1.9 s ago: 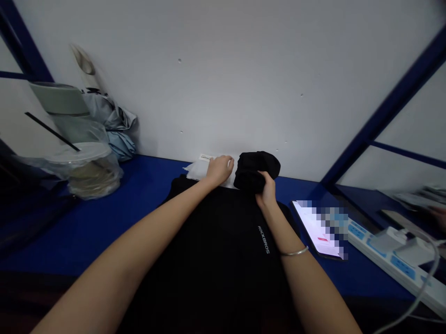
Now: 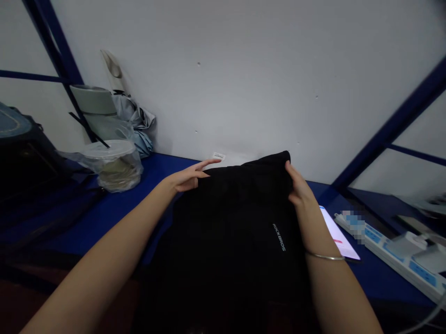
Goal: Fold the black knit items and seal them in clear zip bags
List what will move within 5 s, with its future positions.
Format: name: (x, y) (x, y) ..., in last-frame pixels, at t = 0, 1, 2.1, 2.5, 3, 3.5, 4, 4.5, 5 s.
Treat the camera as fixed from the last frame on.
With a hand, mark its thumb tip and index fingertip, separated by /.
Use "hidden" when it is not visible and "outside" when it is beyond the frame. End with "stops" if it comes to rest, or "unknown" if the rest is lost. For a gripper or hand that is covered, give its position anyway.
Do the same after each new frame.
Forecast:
black knit item: (244, 183) (248, 194) (241, 182) (243, 182) (237, 221) (229, 220) (231, 223) (235, 219) (229, 235)
left hand: (212, 176)/(221, 161) (240, 216)/(252, 200) (202, 159)/(203, 141) (198, 158)/(202, 140) (211, 189)/(218, 205) (208, 208)/(207, 200) (214, 195)/(206, 189) (216, 186)/(211, 186) (218, 226)/(219, 217)
right hand: (283, 161)/(277, 161) (253, 179)/(248, 168) (302, 171)/(302, 165) (309, 169)/(315, 166) (272, 177)/(266, 178) (260, 214)/(260, 213) (259, 201)/(261, 195) (266, 179)/(270, 180) (243, 241)/(243, 235)

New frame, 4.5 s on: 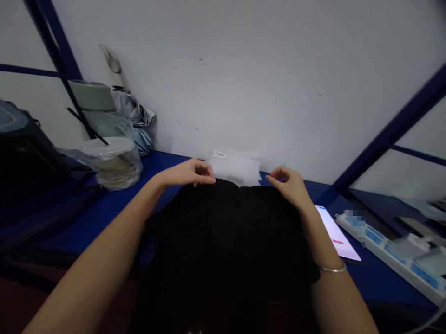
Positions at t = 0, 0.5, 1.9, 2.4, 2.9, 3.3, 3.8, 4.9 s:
black knit item: (235, 218) (229, 234) (240, 206) (237, 201) (232, 199) (231, 198) (232, 194) (231, 186)
left hand: (215, 184)/(211, 184) (218, 225)/(218, 216) (211, 244)/(222, 230) (196, 206)/(202, 207) (190, 184)/(197, 185) (203, 180)/(207, 173) (201, 181)/(199, 179) (202, 169)/(206, 166)
right hand: (267, 178)/(271, 180) (243, 240)/(242, 235) (252, 199)/(255, 202) (270, 183)/(273, 187) (270, 194)/(264, 188) (274, 208)/(262, 200) (289, 171)/(285, 171) (267, 183)/(270, 186)

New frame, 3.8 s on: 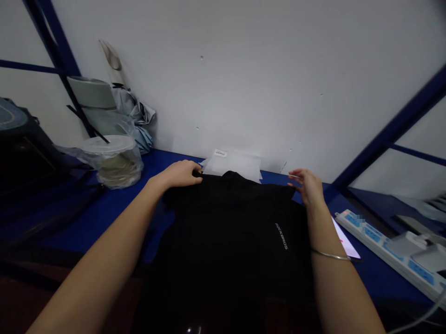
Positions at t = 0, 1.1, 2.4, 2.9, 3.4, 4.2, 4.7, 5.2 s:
black knit item: (233, 193) (233, 186) (233, 201) (232, 199) (226, 188) (234, 189) (233, 188) (229, 189)
left hand: (203, 181)/(200, 179) (204, 168)/(208, 165) (212, 197)/(215, 194) (215, 194)/(215, 189) (228, 178)/(227, 184) (227, 180)/(228, 179) (234, 175)/(231, 183) (236, 182)/(236, 180)
right hand: (291, 171)/(287, 171) (269, 183)/(272, 186) (252, 185)/(253, 176) (254, 193)/(250, 173) (236, 188)/(238, 164) (248, 191)/(247, 172) (244, 188)/(245, 169) (240, 187)/(230, 177)

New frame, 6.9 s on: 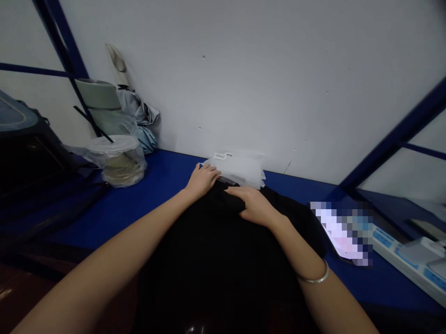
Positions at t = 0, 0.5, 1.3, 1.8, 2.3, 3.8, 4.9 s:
black knit item: (227, 199) (277, 164) (249, 190) (250, 186) hidden (234, 183) hidden
clear zip bag: (237, 169) (237, 175) (256, 179) (256, 182) (249, 181) (234, 178) (275, 176)
left hand: (219, 175)/(221, 175) (221, 178)/(231, 173) (230, 194)/(257, 177) (236, 195)/(246, 199) (236, 183)/(235, 181) (217, 173)/(225, 173) (219, 183)/(228, 179)
right hand: (242, 207)/(221, 193) (273, 174)/(283, 154) (256, 187)/(249, 173) (249, 189)/(250, 171) (239, 186)/(237, 176) (247, 183)/(244, 169) (281, 184)/(278, 173)

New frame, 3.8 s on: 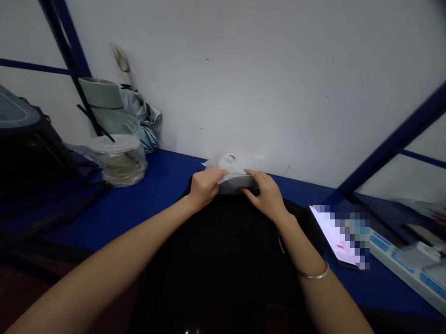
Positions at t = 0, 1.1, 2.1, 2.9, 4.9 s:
black knit item: (236, 186) hidden hidden (290, 192) hidden
clear zip bag: (237, 181) (275, 179) (284, 186) (279, 178) (279, 178)
black knit item with white logo: (234, 239) (234, 239) (234, 239) (234, 227) (232, 210)
left hand: (219, 175)/(226, 175) (219, 185)/(228, 181) (216, 173)/(214, 178) (235, 199)/(225, 209) (213, 188)/(211, 181)
right hand: (248, 186)/(245, 171) (281, 187)/(277, 176) (281, 186)/(275, 182) (238, 250)/(242, 248) unknown

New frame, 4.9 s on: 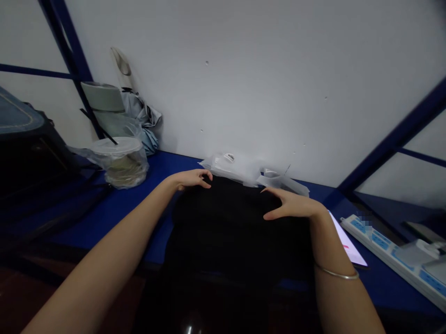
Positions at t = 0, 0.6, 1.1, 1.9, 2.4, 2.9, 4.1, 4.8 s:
black knit item with white logo: (233, 209) (241, 207) (243, 207) (242, 206) (243, 206) (253, 210) (237, 204) (238, 199)
left hand: (214, 188)/(212, 181) (221, 189)/(217, 181) (227, 195)/(226, 185) (213, 186)/(211, 178) (224, 179)/(224, 174) (246, 209)/(255, 197) (227, 187)/(231, 181) (231, 175)/(229, 192)

